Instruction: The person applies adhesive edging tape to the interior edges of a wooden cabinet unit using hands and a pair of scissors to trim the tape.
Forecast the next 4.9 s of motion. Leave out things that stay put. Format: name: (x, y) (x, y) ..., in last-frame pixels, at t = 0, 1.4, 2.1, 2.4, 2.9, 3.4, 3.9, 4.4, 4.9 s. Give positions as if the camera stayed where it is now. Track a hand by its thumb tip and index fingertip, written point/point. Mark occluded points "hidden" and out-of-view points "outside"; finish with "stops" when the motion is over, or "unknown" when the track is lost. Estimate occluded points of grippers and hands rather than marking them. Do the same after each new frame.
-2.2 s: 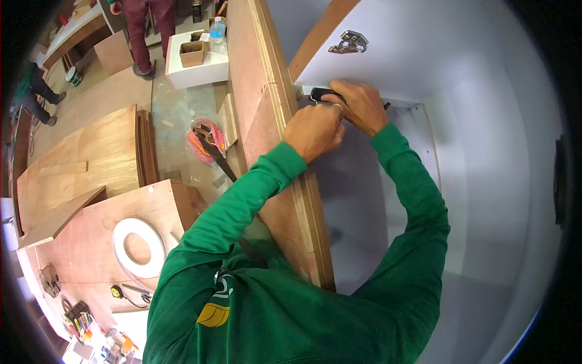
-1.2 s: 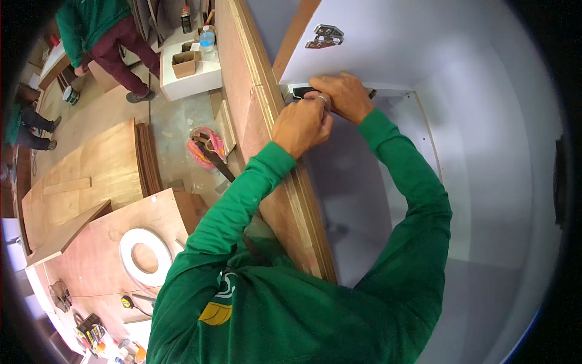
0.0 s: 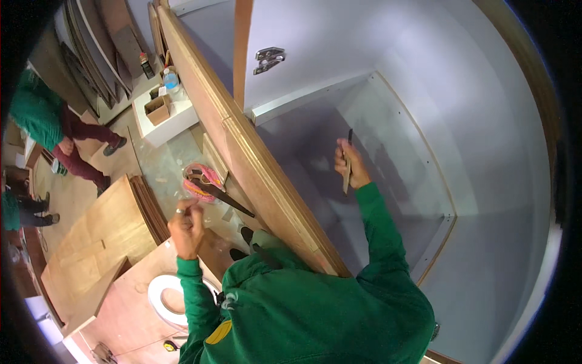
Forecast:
flat steel blade with tape-wrapped handle: (348, 162) (298, 128) (290, 122) (292, 122) (298, 133) (299, 133) (285, 130) (290, 121) (296, 131)
left hand: (197, 209)/(197, 206) (187, 204)/(187, 196) (204, 188)/(205, 186) (203, 192)/(205, 190) (198, 194)/(202, 188) (204, 192)/(204, 190) (204, 190)/(205, 187) (217, 191)/(220, 193) (212, 192)/(214, 191)
right hand: (343, 140)/(340, 145) (306, 94)/(306, 101) (307, 92)/(304, 101) (304, 93)/(296, 105) (320, 103)/(306, 110) (310, 100)/(305, 108) (296, 102)/(295, 114) (300, 110)/(292, 117) (312, 106)/(307, 118)

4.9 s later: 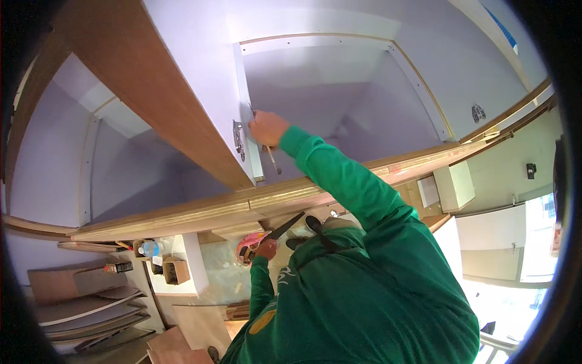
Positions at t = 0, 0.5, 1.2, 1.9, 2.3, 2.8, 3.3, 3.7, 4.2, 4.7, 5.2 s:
flat steel blade with tape-wrapped handle: (267, 147) (261, 151) (259, 141) (258, 140) (254, 147) (255, 135) (255, 131) (264, 100) (371, 180) (450, 195) (463, 190)
left hand: (275, 245)/(275, 242) (272, 237)/(271, 235) (278, 249)/(278, 247) (272, 235)/(272, 232) (278, 244)/(278, 243) (276, 243)/(277, 240) (278, 249)/(278, 248) (270, 253)/(269, 252) (289, 235)/(287, 232) (270, 125)/(265, 108) (228, 108)/(231, 94)
right hand: (250, 124)/(257, 133) (250, 137)/(252, 149) (246, 122)/(253, 123) (245, 125)/(249, 131) (238, 129)/(243, 128) (244, 121)/(246, 130) (239, 116)/(240, 120) (247, 72)/(247, 90) (372, 146)/(327, 126) (440, 186)/(413, 172) (454, 183)/(439, 169)

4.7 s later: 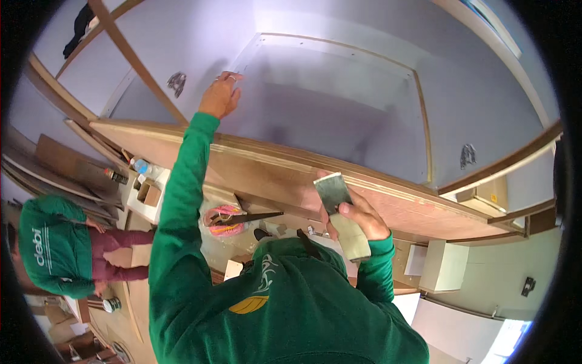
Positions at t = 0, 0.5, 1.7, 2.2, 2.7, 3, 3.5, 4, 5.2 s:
flat steel blade with tape-wrapped handle: (343, 217) (394, 245) (378, 263) (377, 300) (388, 316) (382, 321) (365, 325) stops
left hand: (238, 90)/(243, 78) (240, 77)/(248, 69) (252, 53)/(262, 53) (264, 52)/(268, 51) (447, 225)/(435, 217) (460, 278)/(457, 278) (460, 303)/(456, 309) (454, 295)/(451, 297) (473, 302)/(470, 304)
right hand: (343, 204)/(325, 176) (394, 234)/(389, 212) (390, 250)/(385, 249) (387, 294)/(386, 301) (386, 309)/(388, 321) (379, 313)/(380, 326) (365, 317)/(365, 330) (384, 326)/(381, 327) (394, 327)/(389, 323)

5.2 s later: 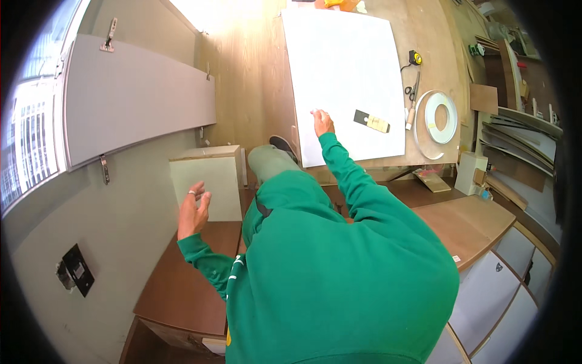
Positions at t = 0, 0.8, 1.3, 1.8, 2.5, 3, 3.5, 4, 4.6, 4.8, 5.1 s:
cut strip of white edging tape: outside outside outside outside outside outside (382, 72) (437, 184) (423, 226) (447, 204) (463, 215)
left hand: (206, 193)/(199, 183) (201, 36)/(198, 33) (215, 17)/(212, 17) outside outside outside/(311, 3) (365, 82)/(370, 90) (418, 172)/(426, 181) (447, 198)/(454, 196) (475, 183)/(484, 178) (467, 210)/(473, 209)
right hand: (315, 111)/(314, 112) (385, 4)/(386, 7) outside (448, 13)/(448, 15) (295, 75)/(295, 66) outside (378, 96)/(382, 96) (376, 217)/(383, 213) (360, 237)/(366, 235) (337, 271)/(340, 268) (330, 283)/(330, 279)

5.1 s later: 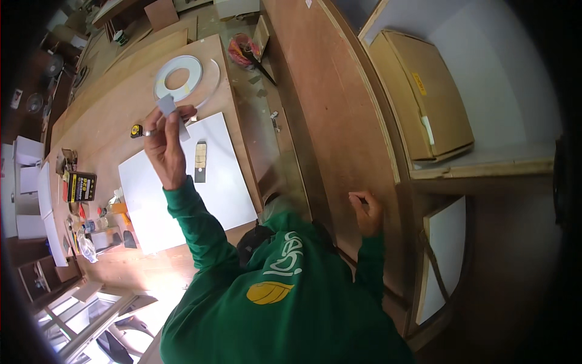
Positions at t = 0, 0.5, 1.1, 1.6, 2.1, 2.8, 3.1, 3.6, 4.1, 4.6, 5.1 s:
cut strip of white edging tape: (177, 123) (194, 48) outside outside outside outside outside outside (93, 10) stops
left hand: (172, 116)/(170, 102) (190, 40)/(189, 32) outside outside outside outside outside outside (91, 11)/(90, 12) (90, 12)/(89, 15) (96, 7)/(96, 8)
right hand: (353, 197)/(352, 195) (316, 149)/(313, 145) (279, 31)/(277, 31) outside outside outside outside outside outside outside outside

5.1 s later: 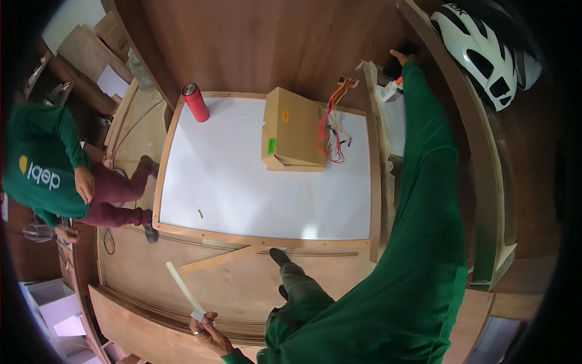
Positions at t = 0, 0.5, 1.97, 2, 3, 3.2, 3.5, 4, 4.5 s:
cut strip of white edging tape: (187, 293) (219, 318) (417, 318) (421, 316) (446, 356) (447, 362) outside outside outside
black smartphone: (397, 64) (365, 35) (421, 342) (422, 343) outside outside outside outside outside
left hand: (203, 321)/(199, 316) (215, 315)/(211, 308) (422, 315)/(421, 311) (424, 315)/(424, 312) (447, 357)/(446, 356) (448, 363)/(446, 362) outside outside outside
right hand: (386, 48)/(406, 52) (352, 30)/(385, 13) (424, 343)/(417, 343) (424, 343)/(418, 346) outside outside outside outside outside

